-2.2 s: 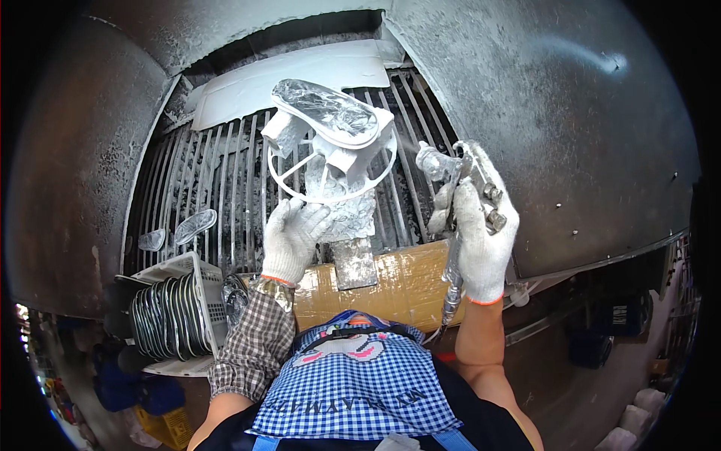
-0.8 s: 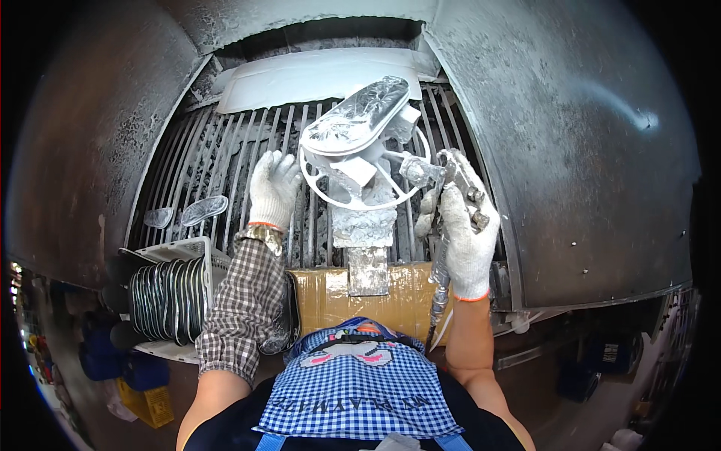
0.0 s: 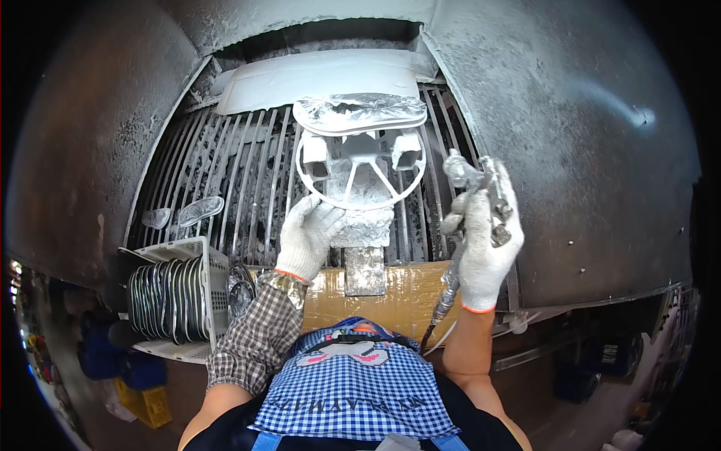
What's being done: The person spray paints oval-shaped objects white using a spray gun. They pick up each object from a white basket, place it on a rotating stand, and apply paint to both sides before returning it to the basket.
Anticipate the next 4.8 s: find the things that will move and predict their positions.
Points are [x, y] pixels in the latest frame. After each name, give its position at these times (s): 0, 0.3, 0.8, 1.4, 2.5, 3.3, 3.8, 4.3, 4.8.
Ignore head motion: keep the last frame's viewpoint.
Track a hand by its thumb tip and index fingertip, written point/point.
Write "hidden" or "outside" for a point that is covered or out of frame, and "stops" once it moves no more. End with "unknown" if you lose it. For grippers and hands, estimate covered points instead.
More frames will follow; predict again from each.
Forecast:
metal spray gun: [478, 194] [438, 192] [463, 199] [469, 245] [441, 261] [435, 265] [448, 274] [461, 275] [460, 276]
stack of film-covered oval soles: [359, 115] [361, 115] [361, 115] [357, 114] [261, 226] [237, 215] stops
stack of film-covered oval soles: hidden hidden hidden hidden hidden [275, 316] [284, 305] [354, 116] [355, 109]
left hand: [305, 197]/[324, 193] [305, 201]/[318, 196] [332, 194]/[339, 185] [372, 120]/[376, 120] [267, 230]/[273, 224] [282, 296]/[282, 276] [292, 292]/[296, 276] [296, 105]/[295, 94] [303, 100]/[302, 92]
right hand: [472, 197]/[486, 166] [430, 199]/[444, 163] [458, 206]/[467, 169] [468, 243]/[480, 218] [437, 259]/[443, 241] [433, 264]/[440, 245] [444, 272]/[452, 253] [453, 273]/[466, 255] [452, 275]/[463, 257]

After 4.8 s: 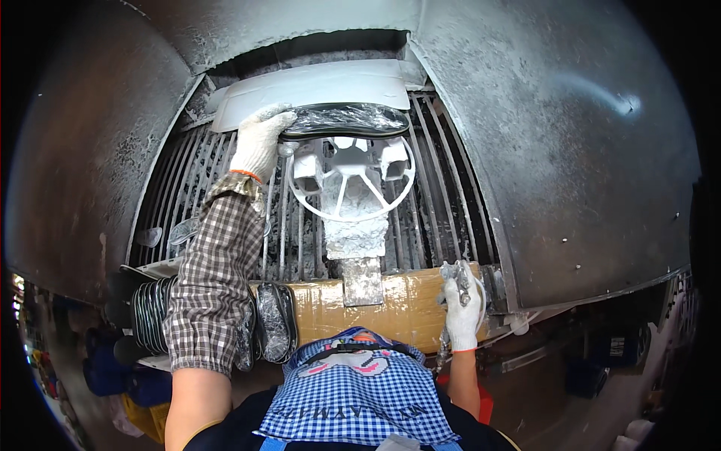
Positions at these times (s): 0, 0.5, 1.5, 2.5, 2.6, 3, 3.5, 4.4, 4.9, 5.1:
metal spray gun: [458, 282] [456, 280] [452, 280] [376, 195] [378, 193] [398, 184] [403, 186] [463, 178] [475, 192] [468, 201]
left hand: [291, 115]/[290, 107] [296, 128]/[286, 122] [316, 150]/[338, 129] [333, 230]/[342, 213] [333, 228]/[341, 212] [337, 227]/[343, 209] [333, 227]/[342, 209] [304, 219]/[318, 208] [307, 218]/[318, 207] [321, 221]/[334, 209]
right hand: [449, 282]/[461, 263] [448, 280]/[460, 261] [443, 279]/[455, 259] [373, 208]/[379, 163] [378, 201]/[385, 162] [394, 192]/[405, 157] [401, 199]/[408, 163] [462, 177]/[471, 151] [475, 196]/[483, 166] [472, 202]/[477, 172]

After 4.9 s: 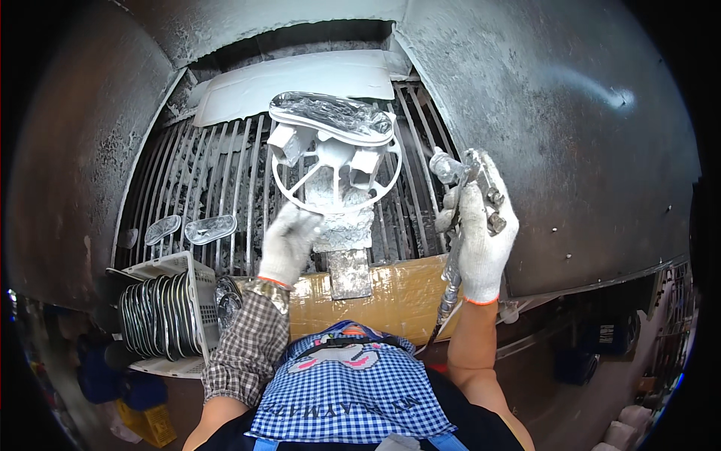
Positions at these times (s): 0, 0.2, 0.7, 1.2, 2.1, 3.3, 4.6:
metal spray gun: [465, 184] [459, 193] [452, 200] [436, 196] [431, 169] [437, 185] [461, 213]
left hand: [293, 211]/[303, 199] [308, 213]/[320, 201] [273, 205]/[288, 193] [244, 183]/[262, 183] [256, 173]/[264, 174] [284, 206]/[307, 204] [274, 201]/[302, 193]
right hand: [466, 188]/[473, 158] [463, 194]/[467, 164] [457, 207]/[455, 173] [437, 200]/[437, 167] [437, 165]/[434, 143] [436, 188]/[441, 157] [465, 220]/[467, 185]

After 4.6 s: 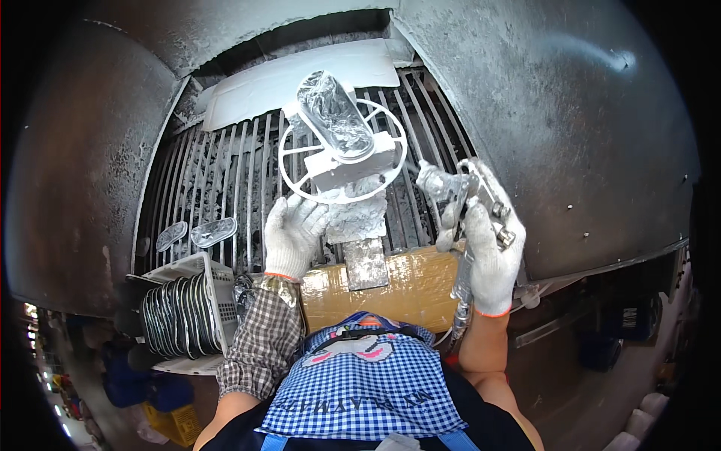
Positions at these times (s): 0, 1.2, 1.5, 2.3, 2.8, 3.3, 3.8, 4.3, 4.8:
metal spray gun: [464, 196] [427, 157] [414, 168] [439, 237] [436, 249] [423, 250] [418, 254] [418, 254] [428, 260]
stack of film-covered oval soles: [335, 115] [327, 114] [329, 112] [325, 110] [258, 124] [264, 222] [259, 201] [253, 204] [253, 204]
left hand: [280, 197]/[309, 187] [281, 201]/[306, 196] [285, 201]/[310, 194] [329, 110]/[338, 114] [252, 124]/[256, 118] [257, 219]/[261, 213] [258, 209]/[264, 212] [261, 257]/[259, 250] [288, 281]/[283, 270]
right hand: [468, 202]/[470, 166] [422, 162]/[432, 127] [411, 176]/[418, 138] [434, 239]/[441, 214] [431, 248]/[437, 225] [418, 256]/[424, 235] [413, 255]/[418, 233] [411, 258]/[415, 237] [421, 262]/[424, 241]

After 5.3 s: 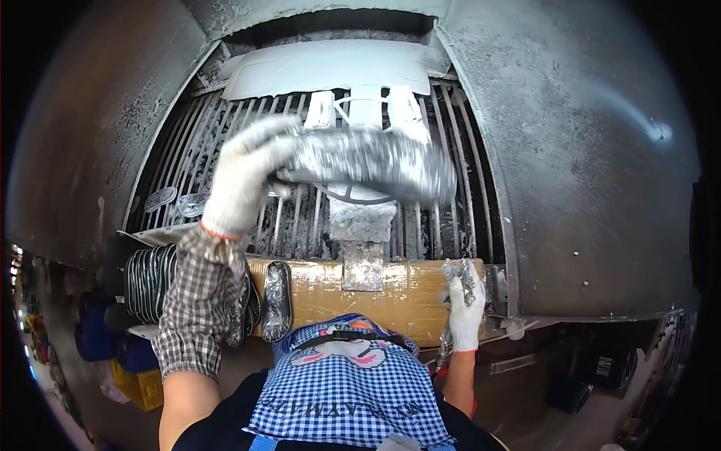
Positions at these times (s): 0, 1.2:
stack of black film-covered oval soles: [358, 163] [372, 98]
left hand: [292, 145]/[298, 129] [369, 117]/[352, 93]

